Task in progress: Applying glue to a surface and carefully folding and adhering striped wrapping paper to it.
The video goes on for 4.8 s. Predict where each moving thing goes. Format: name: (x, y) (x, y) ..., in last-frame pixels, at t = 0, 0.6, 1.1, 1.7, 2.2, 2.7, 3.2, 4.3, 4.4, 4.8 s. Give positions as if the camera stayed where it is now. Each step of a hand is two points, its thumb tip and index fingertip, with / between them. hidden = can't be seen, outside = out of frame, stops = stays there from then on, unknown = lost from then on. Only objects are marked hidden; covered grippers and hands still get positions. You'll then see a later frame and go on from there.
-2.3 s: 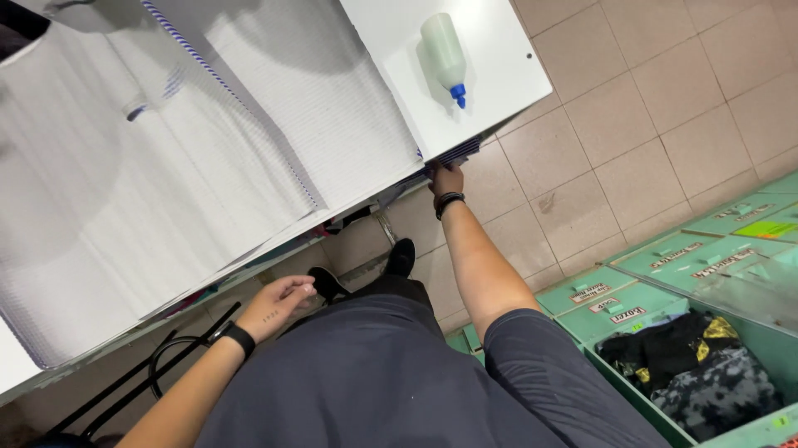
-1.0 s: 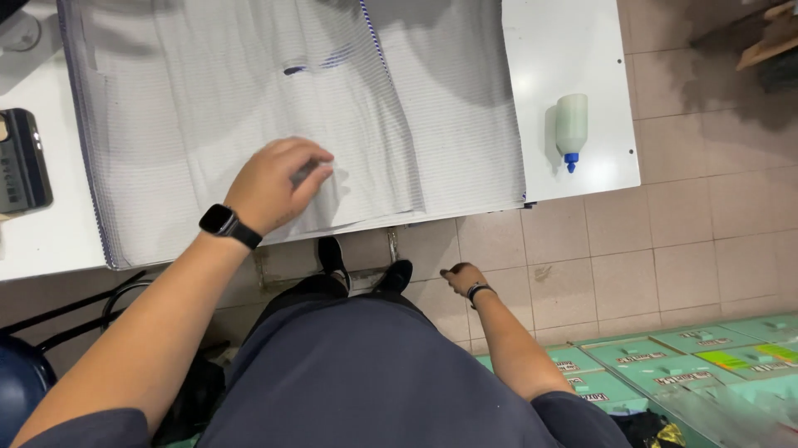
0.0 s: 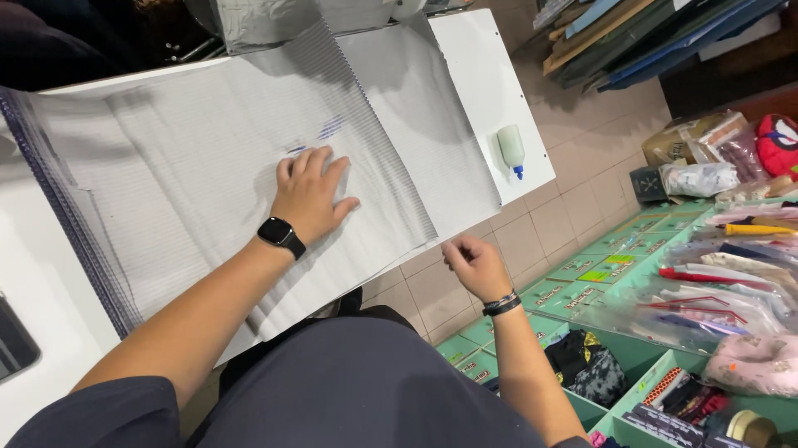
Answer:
glue bottle with blue nozzle: (511, 148) (511, 148) (511, 148) (511, 148) (511, 148) (511, 148) (511, 148) (470, 40) (445, 28) (425, 27)
blue-striped wrapping paper sheet with white back: (268, 174) (331, 175) (346, 167) (345, 170) (351, 168) (350, 166) (337, 167) (333, 158) stops
left hand: (354, 202)/(345, 163) (392, 226)/(384, 196) (450, 169)/(425, 145) (436, 162)/(428, 161) (407, 244)/(409, 232) (391, 252)/(386, 248) (424, 214)/(404, 208) (444, 149)/(410, 74) (443, 148)/(407, 76) (430, 142)/(401, 77)
right hand: (443, 245)/(442, 255) (437, 187)/(439, 189) (450, 187)/(449, 188) (418, 242)/(409, 245) (426, 304)/(392, 302) (474, 180)/(478, 180) (444, 186)/(441, 162) (461, 35)/(466, 28) (429, 26)/(434, 19) (409, 23)/(413, 26)

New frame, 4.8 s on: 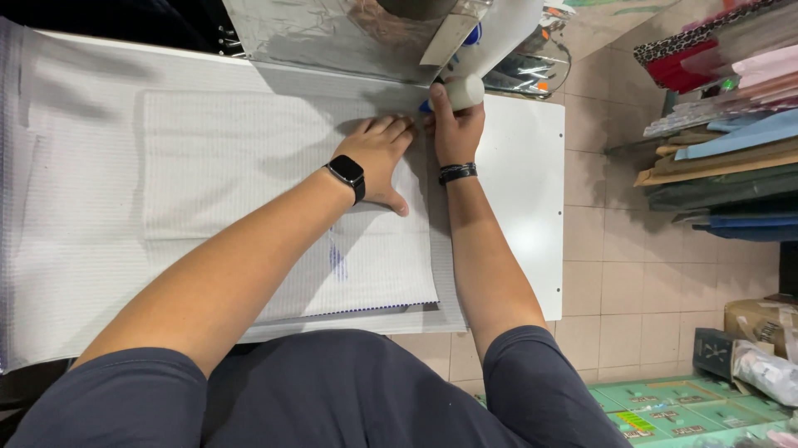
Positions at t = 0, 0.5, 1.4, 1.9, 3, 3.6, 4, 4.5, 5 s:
glue bottle with blue nozzle: (458, 96) (453, 106) (457, 201) (452, 253) (446, 292) (184, 298) (184, 304) (204, 313) (276, 309)
left hand: (410, 217)/(412, 137) (408, 212)/(411, 131) (408, 211)/(416, 126) (405, 213)/(414, 127) (239, 230)/(240, 208) (153, 314)/(170, 264) stops
right hand: (434, 86)/(445, 89) (434, 96)/(442, 103) (438, 195)/(440, 201) (432, 252)/(436, 254) (439, 304)/(427, 275) (132, 317)/(154, 286) (126, 323)/(153, 295) (147, 329)/(173, 302) (229, 321)/(253, 299)

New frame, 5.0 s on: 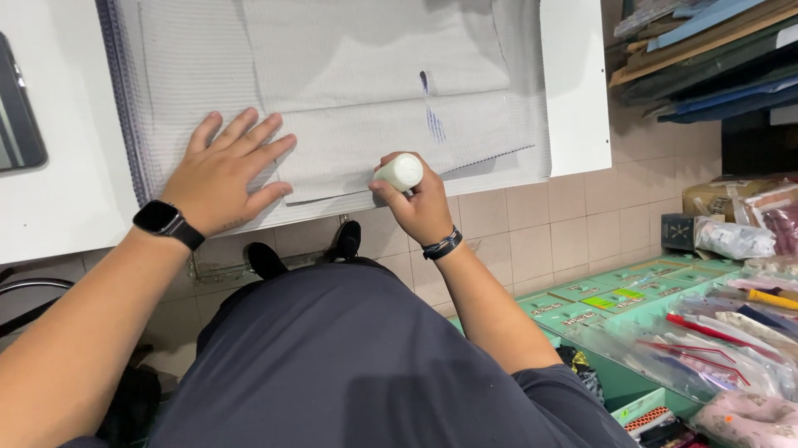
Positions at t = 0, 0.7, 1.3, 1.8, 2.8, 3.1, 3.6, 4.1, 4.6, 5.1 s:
glue bottle with blue nozzle: (400, 174) (431, 165) (488, 165) (539, 158) (468, 161) (389, 167) (368, 171) (410, 166) (510, 151) (348, 160)
left hand: (289, 189)/(291, 144) (288, 190)/(293, 141) (289, 193)/(293, 145) (290, 195)/(291, 147) (302, 199)/(295, 148) (296, 196)/(292, 145) (292, 191)/(289, 141) (289, 191)/(288, 141) (294, 192)/(289, 140) (299, 197)/(293, 145)
right hand: (371, 183)/(384, 163) (401, 176)/(409, 161) (453, 171)/(463, 159) (504, 157)/(515, 151) (430, 173)/(440, 145) (362, 188)/(373, 161) (347, 186)/(366, 162) (390, 173)/(411, 154) (498, 147)/(502, 140) (323, 185)/(334, 154)

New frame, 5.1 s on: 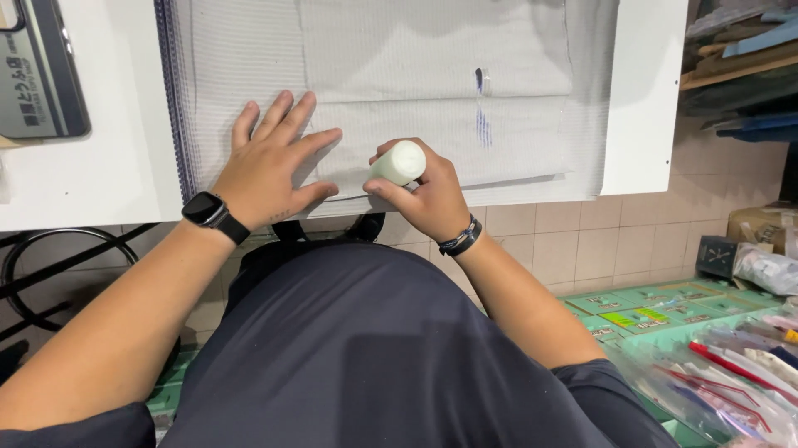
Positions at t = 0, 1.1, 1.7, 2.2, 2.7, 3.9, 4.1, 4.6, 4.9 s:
glue bottle with blue nozzle: (398, 164) (422, 155) (652, 151) (641, 150) stops
blue-striped wrapping paper sheet with white back: (436, 65) (436, 65) (436, 65) (436, 65) (436, 65) (462, 53) (481, 56) (495, 66) (498, 73)
left hand: (338, 190)/(338, 135) (338, 190)/(334, 122) (289, 128)/(315, 107) (285, 119)/(312, 94) (290, 119)/(319, 104) (489, 97)/(494, 100) (500, 96)/(504, 103) (512, 124)/(529, 115) (511, 139)/(532, 127)
right hand: (366, 184)/(381, 151) (397, 167)/(406, 150) (633, 132)/(659, 147) (568, 106)/(594, 93) (431, 144)/(432, 92) (492, 113)/(480, 100) (544, 109)/(519, 113) (507, 164)/(518, 152) (507, 172)/(522, 177)

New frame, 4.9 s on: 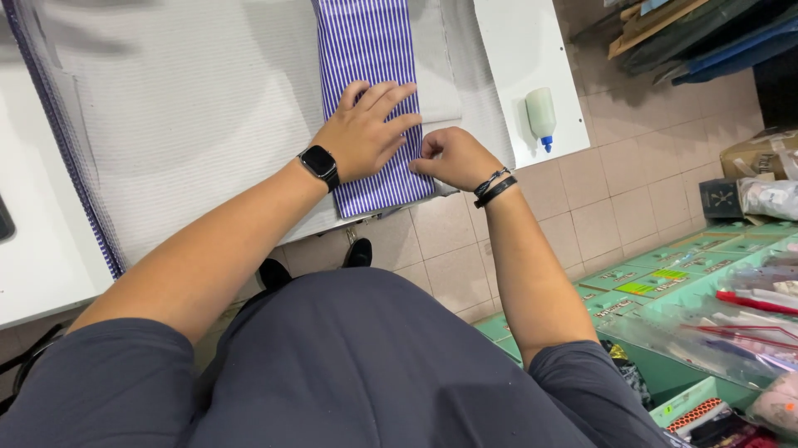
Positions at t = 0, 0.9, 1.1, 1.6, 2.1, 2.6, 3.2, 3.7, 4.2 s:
blue-striped wrapping paper sheet with white back: (380, 85) (382, 84) (379, 84) (381, 87) (382, 88) (379, 84) (369, 87) (345, 74) (342, 78)
left hand: (401, 138)/(416, 122) (400, 193)/(407, 158) (400, 193)/(404, 152) (399, 200)/(403, 172) (402, 203)/(416, 196) (410, 215)/(426, 193) (398, 196)/(408, 167) (369, 167)/(379, 134) (359, 159)/(371, 127)
right hand: (412, 168)/(428, 169) (408, 172)/(422, 169) (408, 175)/(423, 176) (414, 184)/(426, 180) (416, 184)/(427, 180) (416, 185)/(422, 128) (405, 157)/(409, 115) (391, 144)/(385, 115) (353, 219)/(324, 201)

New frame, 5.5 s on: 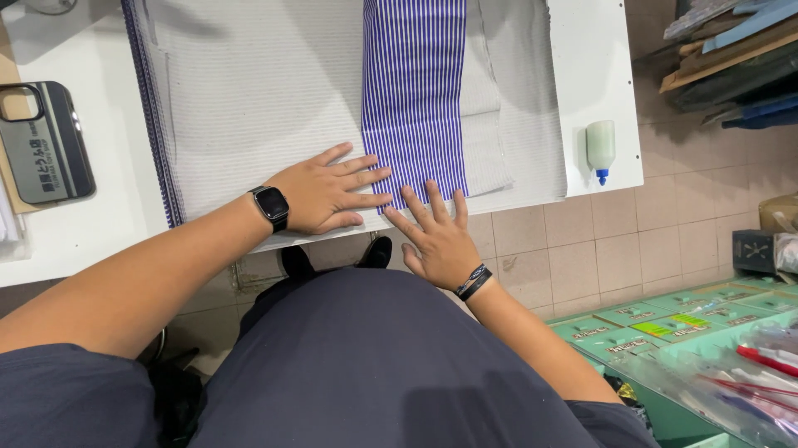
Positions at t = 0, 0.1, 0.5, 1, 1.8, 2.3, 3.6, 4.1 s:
blue-striped wrapping paper sheet with white back: (420, 90) (420, 90) (421, 88) (418, 89) (410, 94) (412, 106) (401, 90) (399, 93)
left hand: (362, 223)/(390, 198) (361, 225)/(389, 201) (362, 229)/(388, 191) (361, 229)/(386, 182) (361, 182)/(368, 116) (362, 124)/(357, 61) outside (326, 35)/(334, 37)
right hand: (406, 246)/(384, 209) (402, 248)/(389, 206) (398, 252)/(429, 195) (401, 232)/(421, 197) (410, 231)/(383, 218) (410, 234)/(382, 218) stops

